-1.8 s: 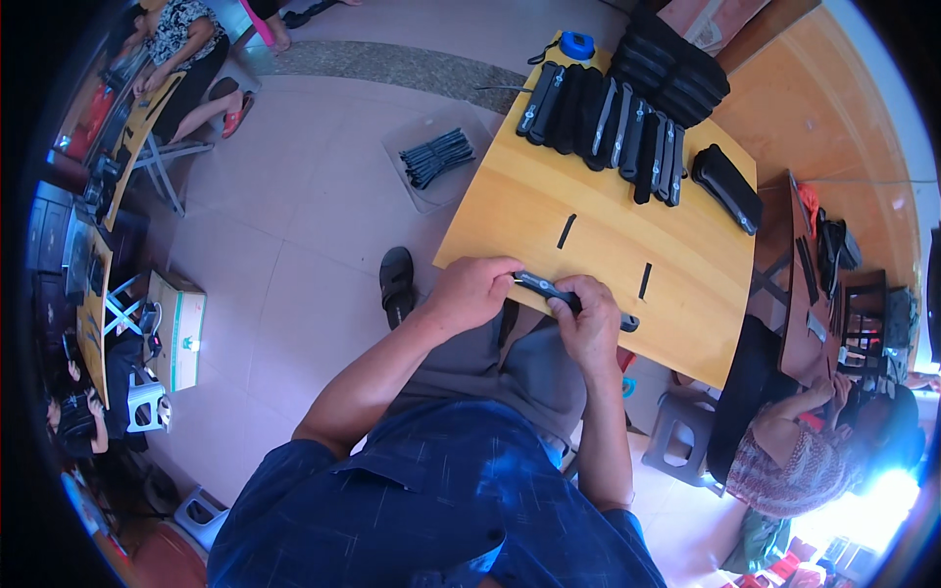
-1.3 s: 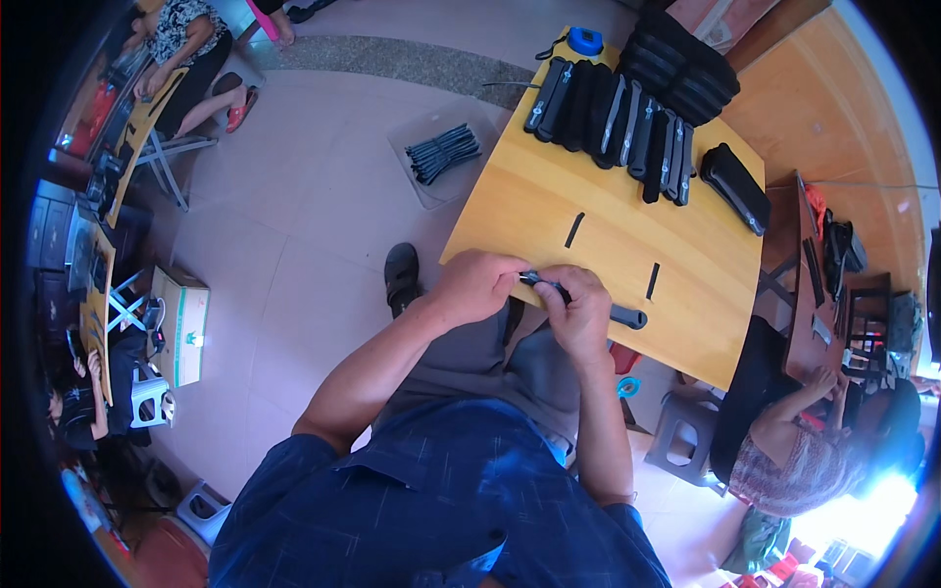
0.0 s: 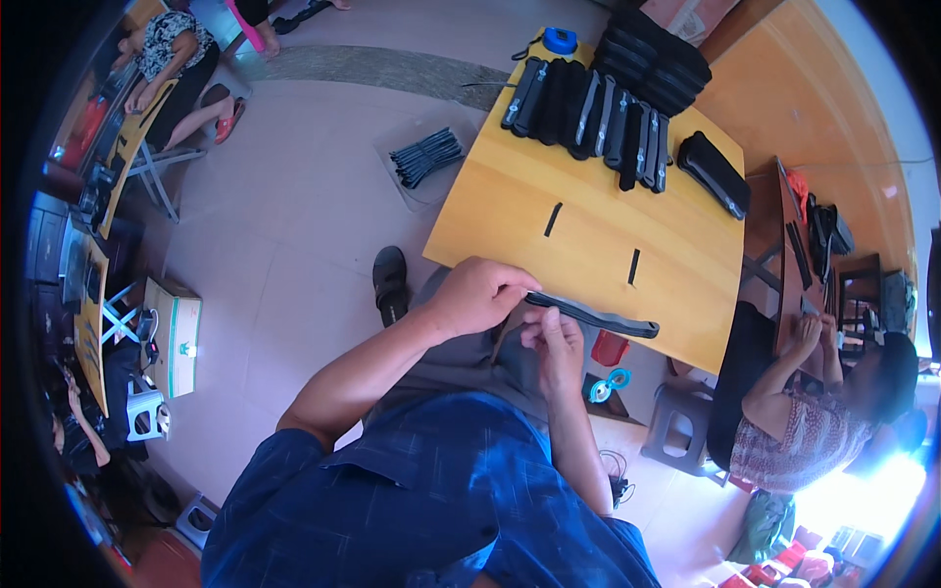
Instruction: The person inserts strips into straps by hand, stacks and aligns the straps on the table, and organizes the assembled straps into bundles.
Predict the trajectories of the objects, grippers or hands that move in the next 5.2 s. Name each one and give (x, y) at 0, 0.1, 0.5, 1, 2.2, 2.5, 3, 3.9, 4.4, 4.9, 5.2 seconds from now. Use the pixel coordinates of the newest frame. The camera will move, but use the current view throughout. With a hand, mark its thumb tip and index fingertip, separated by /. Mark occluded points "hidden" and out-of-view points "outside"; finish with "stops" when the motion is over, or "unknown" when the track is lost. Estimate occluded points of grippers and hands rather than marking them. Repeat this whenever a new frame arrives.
grey strap stack with white logo: (591, 316) (599, 325) (612, 330) (610, 318) (522, 396) (616, 387) (594, 309) (627, 299) stops
black strap with buckle: hidden hidden hidden hidden (444, 303) (256, 126) (424, 177) (533, 291) (729, 232) (701, 248) (710, 238)
small thin metal pick: hidden hidden hidden hidden (392, 229) hidden hidden (500, 279) (500, 274) (494, 273) (513, 284)
left hand: (522, 288)/(533, 289) (529, 299)/(540, 300) (534, 315)/(551, 311) (529, 327)/(544, 329) (389, 249)/(365, 237) (221, 150)/(230, 150) (328, 208)/(345, 216) (505, 303)/(474, 309) (506, 287)/(494, 305) (499, 287)/(490, 304) (506, 292)/(503, 303)
right hand: (546, 308)/(532, 314) (548, 308)/(532, 309) (548, 319)/(537, 314) (534, 348)/(529, 342) (563, 464)/(559, 464) (579, 444)/(567, 442) (554, 299)/(527, 284) (541, 300)/(542, 264) (730, 241)/(730, 228) (692, 252)/(700, 243) (693, 245)/(707, 232)

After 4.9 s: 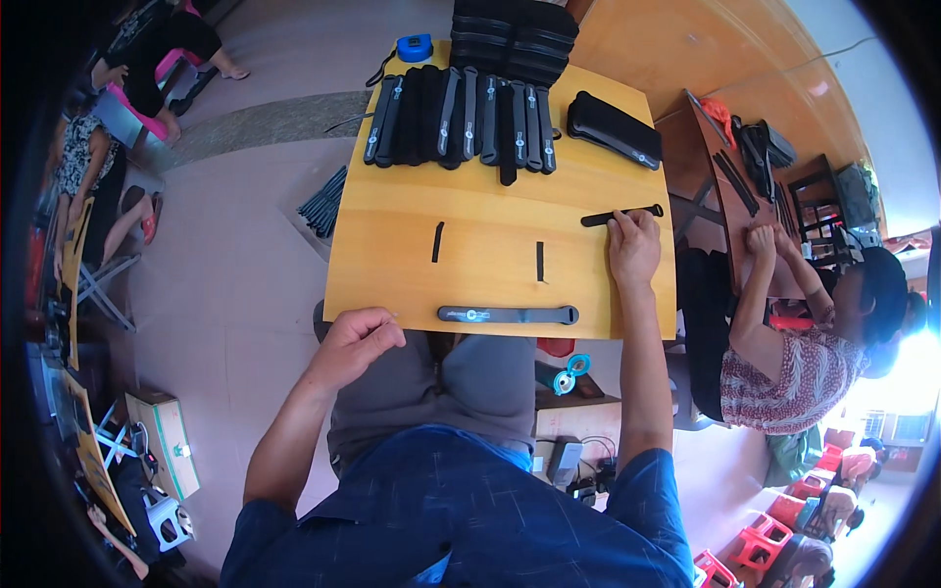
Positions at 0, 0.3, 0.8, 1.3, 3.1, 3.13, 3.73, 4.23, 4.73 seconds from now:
grey strap stack with white logo: (509, 315) (509, 315) (482, 330) (438, 332) (453, 330) stops
small thin metal pick: (393, 318) (416, 321) (421, 329) (436, 323) hidden hidden hidden (427, 310) (430, 309)
left hand: (400, 330)/(399, 348) (411, 332)/(412, 342) (418, 336)/(417, 331) (430, 325)/(429, 323) (429, 316)/(434, 306) (428, 316)/(434, 307) (423, 315)/(433, 307) stops
right hand: (614, 222)/(620, 209) (611, 214)/(624, 196) (482, 325)/(482, 304) (468, 318)/(466, 305) stops

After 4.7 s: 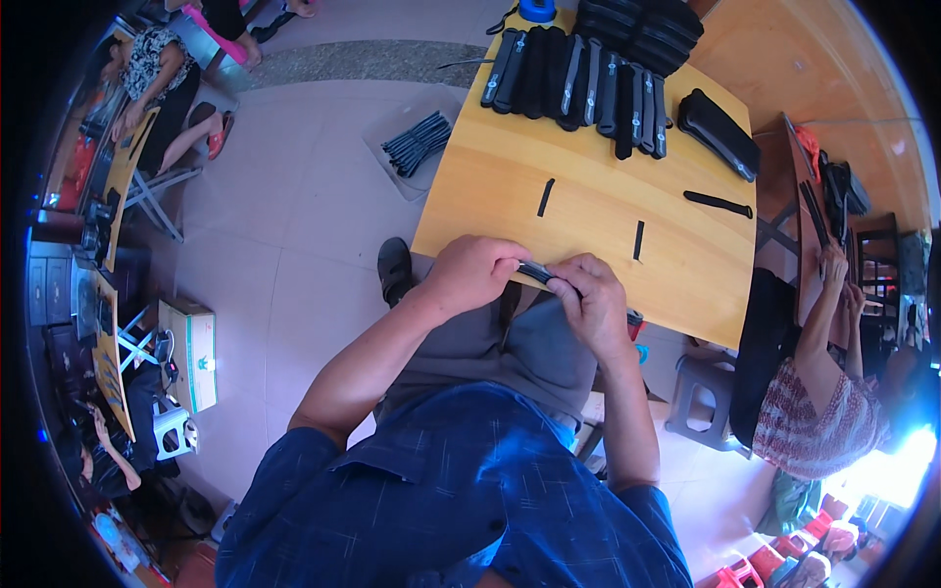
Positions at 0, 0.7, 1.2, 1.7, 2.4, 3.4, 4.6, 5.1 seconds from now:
grey strap stack with white logo: (556, 281) (616, 323) (623, 310) (630, 310) (546, 304) (524, 345) (603, 279) (601, 274)
black strap with buckle: hidden hidden hidden (530, 327) (516, 366) (514, 370) (351, 163) (421, 206)
small thin metal pick: (519, 263) hidden hidden hidden (529, 371) (495, 348) hidden hidden
left hand: (512, 262)/(523, 259) (539, 307)/(555, 300) (539, 309)/(550, 307) (544, 347)/(542, 321) (515, 374)/(500, 368) (481, 356)/(454, 333) (293, 206)/(318, 215) (360, 252)/(379, 262)
right hand: (552, 284)/(554, 271) (553, 307)/(544, 303) (546, 318)/(541, 309) (560, 325)/(557, 309) (545, 394)/(551, 394) (559, 419)/(558, 419) (576, 257)/(546, 247) (548, 261)/(528, 252)

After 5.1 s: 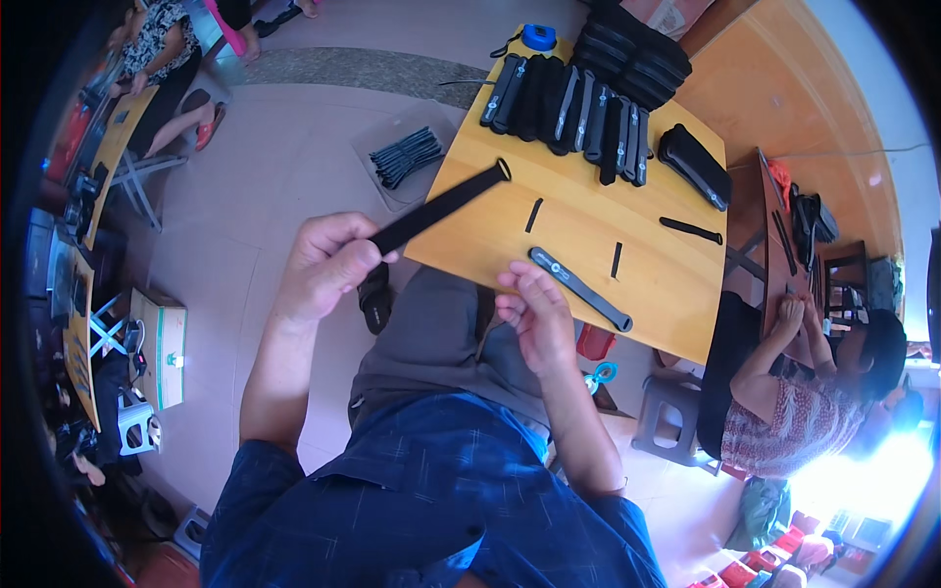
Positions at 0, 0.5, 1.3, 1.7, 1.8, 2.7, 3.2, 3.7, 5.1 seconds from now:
grey strap stack with white logo: (579, 288) (579, 288) (579, 288) (579, 288) (579, 288) (570, 283) (529, 275) (539, 284) (533, 288)
black strap with buckle: (438, 207) (537, 306) (686, 263) (676, 261) (678, 260) (691, 247) stops
small thin metal pick: hidden hidden hidden hidden hidden (500, 312) (497, 281) (513, 275) hidden
left hand: (372, 246)/(385, 259) (491, 336)/(484, 336) (491, 342)/(490, 342) (490, 346)/(489, 347) (492, 348)/(490, 347) (492, 316)/(488, 318) (493, 281)/(488, 280) (506, 276)/(502, 275) (494, 275)/(502, 266)
right hand: (535, 274)/(515, 265) (578, 285)/(545, 274) (699, 265)/(693, 269) (681, 263)/(707, 262) (676, 263)/(704, 259) (555, 290)/(566, 269) (533, 280)/(533, 269) (527, 283)/(529, 273) (527, 287)/(526, 277)

